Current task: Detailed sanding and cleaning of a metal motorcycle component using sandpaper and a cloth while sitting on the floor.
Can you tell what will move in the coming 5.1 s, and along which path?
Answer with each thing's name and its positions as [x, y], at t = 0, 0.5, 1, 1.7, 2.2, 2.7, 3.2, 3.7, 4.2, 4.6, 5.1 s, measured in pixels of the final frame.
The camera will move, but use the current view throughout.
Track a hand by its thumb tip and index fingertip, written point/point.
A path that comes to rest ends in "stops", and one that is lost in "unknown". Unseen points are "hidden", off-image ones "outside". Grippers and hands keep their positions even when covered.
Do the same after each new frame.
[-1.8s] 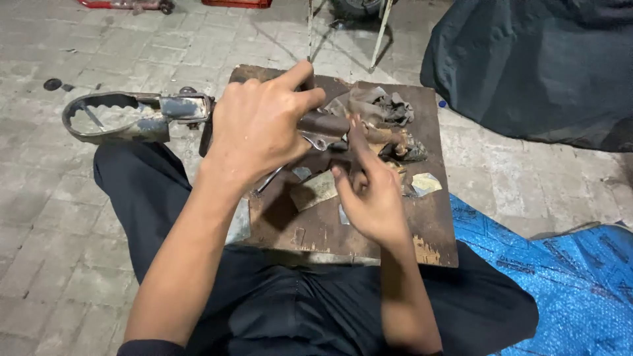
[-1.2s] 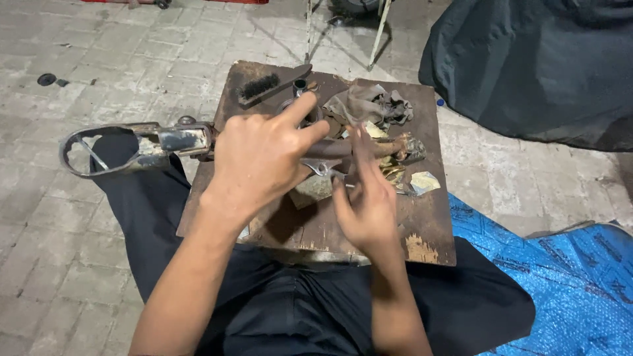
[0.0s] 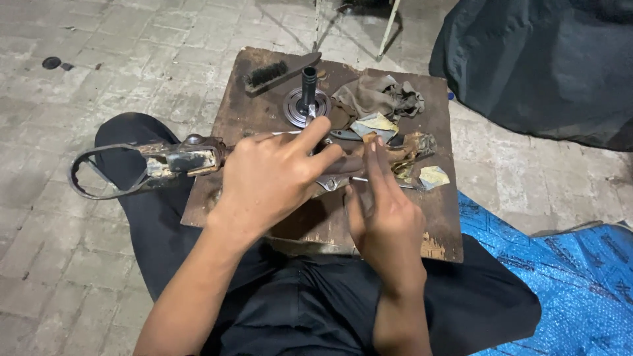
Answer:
rusty metal motorcycle footpeg bar: [321, 165] [322, 164] [324, 166] [322, 165] [323, 166] [320, 157] [321, 153] [321, 149] [320, 148] [324, 157] [324, 157]
small brown sandpaper piece: [370, 141] [370, 144] [371, 145] [366, 143] [363, 139] [363, 141] [361, 129] [366, 129] [370, 130] [366, 142] [367, 134]
left hand: [309, 151]/[320, 147] [306, 158]/[320, 145] [309, 156]/[321, 146] [306, 153]/[318, 147] [309, 154]/[323, 146] [299, 155]/[320, 138] [299, 147]/[323, 131] [297, 145]/[324, 128] [297, 141]/[324, 126] [298, 147]/[322, 139] [297, 146]/[321, 139]
right hand: [355, 193]/[372, 144] [364, 182]/[368, 160] [373, 178]/[370, 156] [358, 193]/[369, 146] [354, 188]/[362, 135] [359, 197]/[363, 149] [359, 182]/[363, 123] [356, 181]/[364, 128] [366, 184]/[369, 128] [365, 173]/[372, 135] [363, 178]/[367, 129]

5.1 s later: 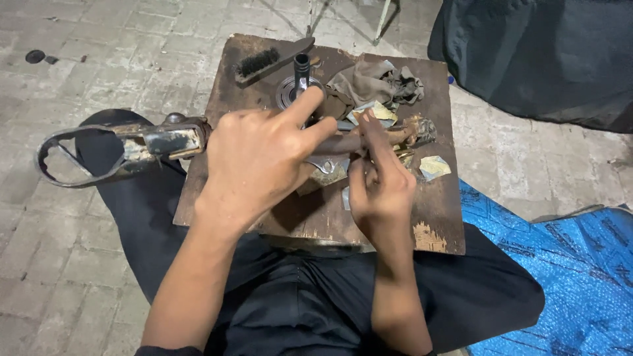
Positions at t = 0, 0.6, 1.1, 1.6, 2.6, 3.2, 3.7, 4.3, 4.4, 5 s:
rusty metal motorcycle footpeg bar: [316, 145] [316, 144] [316, 143] [315, 143] [322, 204] [322, 198] stops
small brown sandpaper piece: [362, 121] [364, 122] [361, 124] [364, 126] [384, 147] [377, 144] [377, 146] [385, 145] [385, 145] [377, 145]
left hand: [289, 135]/[313, 126] [290, 138]/[312, 126] [287, 134]/[317, 120] [288, 140]/[319, 117] [307, 206]/[316, 209] [306, 201]/[312, 203] [308, 199]/[305, 208] [318, 207]/[304, 210] [319, 208]/[305, 210] [307, 233]/[321, 204]
right hand: [359, 167]/[362, 115] [369, 170]/[370, 118] [356, 174]/[367, 120] [351, 166]/[368, 127] [393, 153]/[381, 149] [388, 142]/[377, 137] [385, 147]/[376, 143] [387, 151]/[381, 137] [377, 152]/[373, 140] [376, 148]/[370, 137]

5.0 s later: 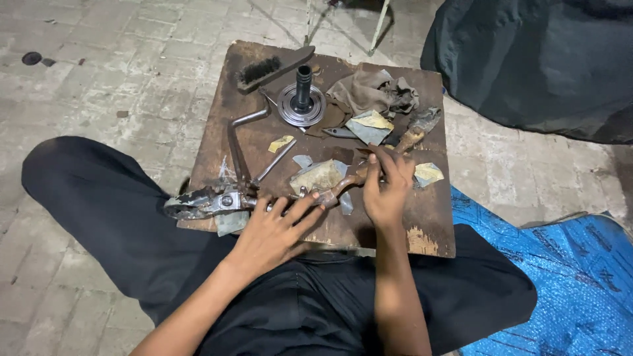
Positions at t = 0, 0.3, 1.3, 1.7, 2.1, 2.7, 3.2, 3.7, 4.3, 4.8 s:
small brown sandpaper piece: [374, 152] [368, 152] [362, 150] [359, 152] [359, 154] [370, 157] [364, 157] [370, 158] [338, 179] [347, 179]
left hand: [304, 237]/[318, 209] [298, 227]/[323, 211] [292, 228]/[309, 225] [302, 247]/[315, 223] [306, 228]/[292, 191] [294, 222]/[296, 194] [292, 213]/[293, 188] [314, 211]/[293, 191] [318, 213]/[292, 192] [315, 212]/[287, 187]
right hand: [373, 155]/[367, 144] [371, 153]/[364, 144] [365, 154]/[361, 145] [364, 158]/[362, 148] [365, 155]/[361, 148] [385, 158]/[376, 149] [373, 159]/[366, 151] [378, 169]/[374, 154] [348, 220]/[336, 186] [345, 221]/[350, 189]

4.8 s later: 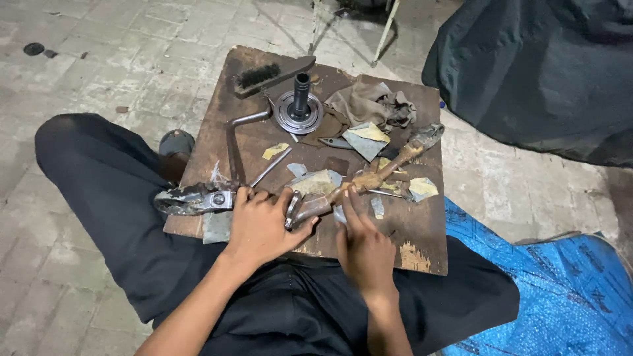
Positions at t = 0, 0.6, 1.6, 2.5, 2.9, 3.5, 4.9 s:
small brown sandpaper piece: [346, 186] [343, 184] [337, 192] [344, 184] [335, 190] [329, 187] [337, 188]
left hand: [313, 218]/[285, 191] [314, 219]/[289, 199] [312, 219]/[288, 197] [311, 220]/[286, 196] [314, 217]/[285, 200] [313, 219]/[286, 199] [324, 221]/[320, 205]
right hand: [342, 228]/[348, 196] [341, 222]/[341, 189] [341, 195]/[345, 191] [338, 189]/[339, 193] [328, 200]/[327, 196] [327, 203]/[325, 199] [347, 195]/[336, 180]

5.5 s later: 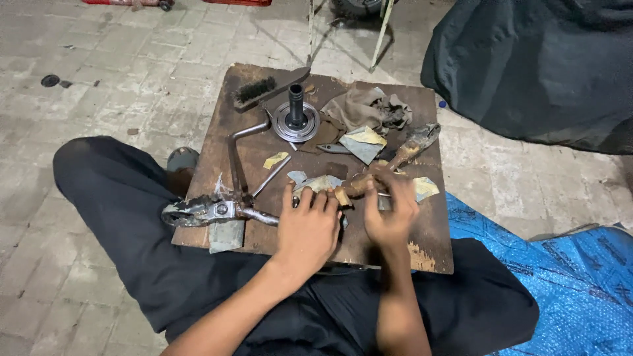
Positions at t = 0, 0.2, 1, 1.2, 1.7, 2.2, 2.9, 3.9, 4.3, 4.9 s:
left hand: [338, 214]/[331, 194] [353, 207]/[336, 189] [345, 194]/[334, 196] [347, 193]/[341, 192] [335, 186]/[329, 195] [337, 185]/[328, 195] [334, 195]/[325, 200] [341, 191]/[330, 198] [339, 192]/[329, 198] [336, 195]/[323, 203]

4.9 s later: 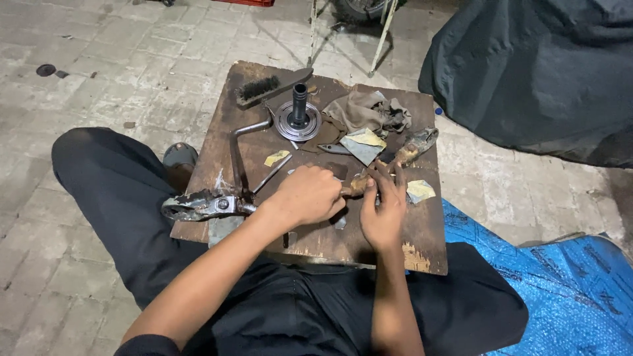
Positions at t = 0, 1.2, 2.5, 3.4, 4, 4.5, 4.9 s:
left hand: [336, 194]/[323, 201] [336, 201]/[323, 200] [343, 199]/[333, 195] [345, 199]/[339, 195] [343, 190]/[345, 181] [340, 192]/[346, 177] [341, 204]/[335, 198]

